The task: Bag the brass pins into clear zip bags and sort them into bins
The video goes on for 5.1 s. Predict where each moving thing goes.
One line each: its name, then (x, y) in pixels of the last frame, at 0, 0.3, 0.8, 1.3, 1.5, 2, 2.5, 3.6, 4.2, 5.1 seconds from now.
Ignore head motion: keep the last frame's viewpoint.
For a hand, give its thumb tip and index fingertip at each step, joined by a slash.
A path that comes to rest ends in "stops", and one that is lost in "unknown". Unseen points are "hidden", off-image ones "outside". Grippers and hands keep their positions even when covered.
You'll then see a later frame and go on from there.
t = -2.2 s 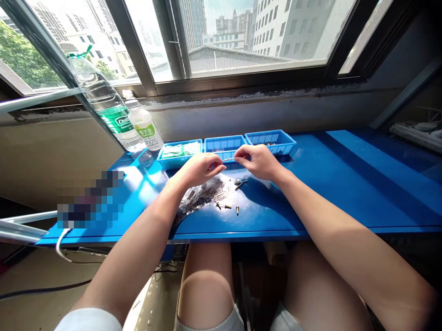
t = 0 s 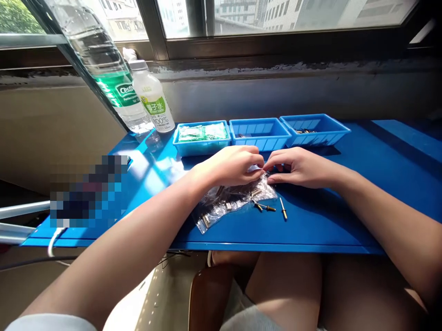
brass pin with thin tip: hidden hidden hidden hidden (272, 172) (273, 157) (280, 153) (276, 154) (330, 108) hidden
left hand: (262, 173)/(260, 172) (261, 172)/(258, 171) (261, 173)/(258, 172) (260, 172)/(258, 171) (260, 172)/(258, 171) (276, 165)/(267, 164) (284, 165)/(278, 158) (274, 154)/(263, 157) (249, 135)/(249, 135) (249, 147)/(249, 148)
right hand: (268, 181)/(262, 175) (268, 181)/(258, 170) (268, 177)/(260, 175) (273, 179)/(277, 177) (272, 175)/(275, 177) (272, 160)/(273, 164) (274, 162)/(277, 146) (279, 156)/(274, 159) (335, 114)/(330, 118) (280, 161)/(277, 160)

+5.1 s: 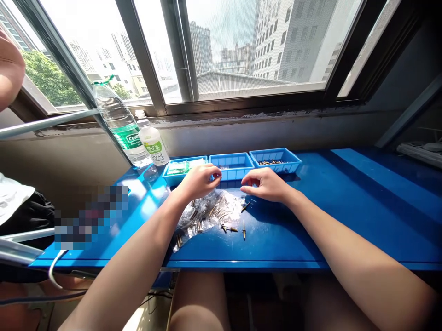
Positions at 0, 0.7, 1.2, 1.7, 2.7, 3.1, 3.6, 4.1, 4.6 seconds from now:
brass pin with thin tip: (245, 206) (242, 200) (240, 192) (238, 182) (235, 180) (237, 179) (271, 151) (266, 161) hidden
left hand: (219, 177)/(221, 179) (224, 182)/(226, 183) (228, 185)/(230, 183) (239, 186)/(239, 187) (230, 181)/(228, 181) (230, 181)/(227, 180) (220, 176)/(222, 173) (220, 179)/(222, 180) (224, 188)/(224, 189)
right hand: (241, 189)/(243, 187) (239, 200)/(240, 200) (239, 187)/(242, 190) (233, 187)/(240, 177) (238, 181)/(239, 182) (240, 179)/(242, 182) (274, 155)/(275, 160) (268, 159)/(269, 164) (243, 224)/(237, 222)

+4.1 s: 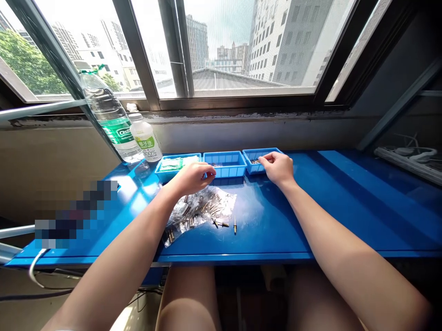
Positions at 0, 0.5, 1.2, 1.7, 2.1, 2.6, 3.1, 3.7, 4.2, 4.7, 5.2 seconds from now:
brass pin with thin tip: (235, 226) (235, 226) (232, 200) (226, 179) (226, 176) (227, 174) (229, 172) (262, 160) hidden hidden hidden
left hand: (213, 176)/(215, 178) (217, 185)/(217, 186) (220, 182)/(214, 186) (226, 185)/(211, 190) (224, 178)/(220, 184) (223, 177)/(222, 179) (222, 178)/(221, 178) (218, 175)/(219, 177) (218, 184)/(218, 185) (214, 185)/(218, 186) (213, 185)/(218, 187)
right hand: (260, 158)/(261, 162) (234, 219)/(228, 218) (234, 208)/(239, 209) (230, 177)/(230, 179) (229, 176)/(229, 178) (230, 174)/(231, 175) (234, 171)/(235, 174) (264, 157)/(266, 162) (232, 177)/(237, 177) (222, 198)/(222, 192) (219, 196)/(221, 193)

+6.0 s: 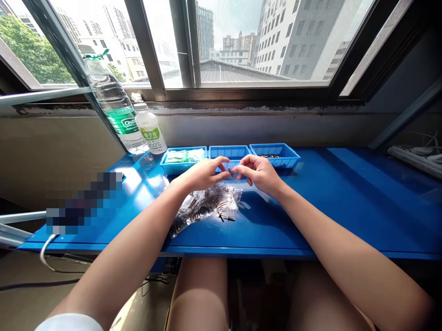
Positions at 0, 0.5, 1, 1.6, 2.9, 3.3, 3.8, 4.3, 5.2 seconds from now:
small clear bag with brass pin: (233, 172) (230, 168) (232, 170) (231, 170) (217, 156) hidden hidden hidden hidden
small clear bag with brass pin: hidden hidden hidden hidden hidden hidden hidden (229, 190) (233, 171)
left hand: (230, 174)/(231, 164) (229, 170)/(229, 167) (231, 171)/(229, 175) (229, 171)/(227, 165) (220, 167)/(220, 154) (220, 167)/(220, 158) (220, 165)/(221, 158) (221, 165)/(222, 155) (232, 173)/(232, 161)
right hand: (235, 168)/(239, 170) (232, 172)/(234, 172) (231, 175)/(234, 178) (232, 173)/(234, 172) (224, 191)/(223, 189) (227, 190)/(219, 179) (223, 196)/(221, 189) (225, 187)/(224, 191) (237, 160)/(239, 167)

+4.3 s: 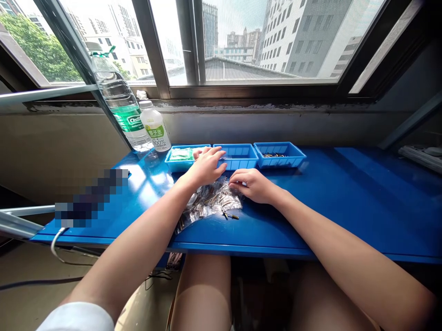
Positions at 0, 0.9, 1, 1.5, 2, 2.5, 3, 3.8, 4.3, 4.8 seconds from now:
small clear bag with brass pin: (233, 188) (238, 169) (237, 168) (237, 161) (239, 156) (223, 146) (224, 154) hidden hidden hidden
small clear bag with brass pin: hidden hidden hidden hidden hidden hidden hidden (239, 181) (244, 169) (238, 170)
left hand: (226, 163)/(226, 153) (237, 171)/(237, 159) (236, 169)/(236, 158) (233, 165)/(228, 157) (234, 164)/(240, 157) (222, 158)/(223, 144) (224, 163)/(223, 148) (227, 164)/(230, 157) (234, 173)/(237, 170) (236, 173)/(241, 172)
right hand: (229, 185)/(228, 189) (242, 158)/(244, 165) (241, 160)/(244, 166) (240, 167)/(248, 158) (242, 165)/(246, 153) (231, 187)/(229, 178) (231, 190)/(229, 182) (239, 178)/(239, 184) (246, 159)/(243, 164) (240, 166)/(239, 162)

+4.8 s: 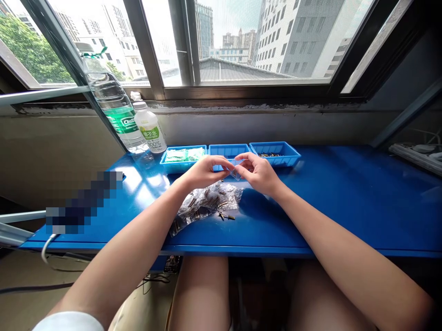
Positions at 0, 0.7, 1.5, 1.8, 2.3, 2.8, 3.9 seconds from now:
small clear bag with brass pin: (233, 170) (229, 146) (221, 158) (221, 158) hidden hidden hidden
small clear bag with brass pin: hidden hidden hidden hidden (229, 184) (228, 175) (220, 147)
left hand: (231, 173)/(236, 173) (225, 163)/(231, 150) (221, 164)/(221, 151) (221, 166)/(222, 156) (221, 165)/(223, 156) (227, 164)/(226, 165) (219, 152)/(221, 149)
right hand: (235, 167)/(234, 162) (236, 166)/(238, 151) (227, 194)/(225, 187) (227, 192)/(223, 183) (229, 190)/(224, 183) (233, 176)/(231, 175) (236, 171)/(234, 161)

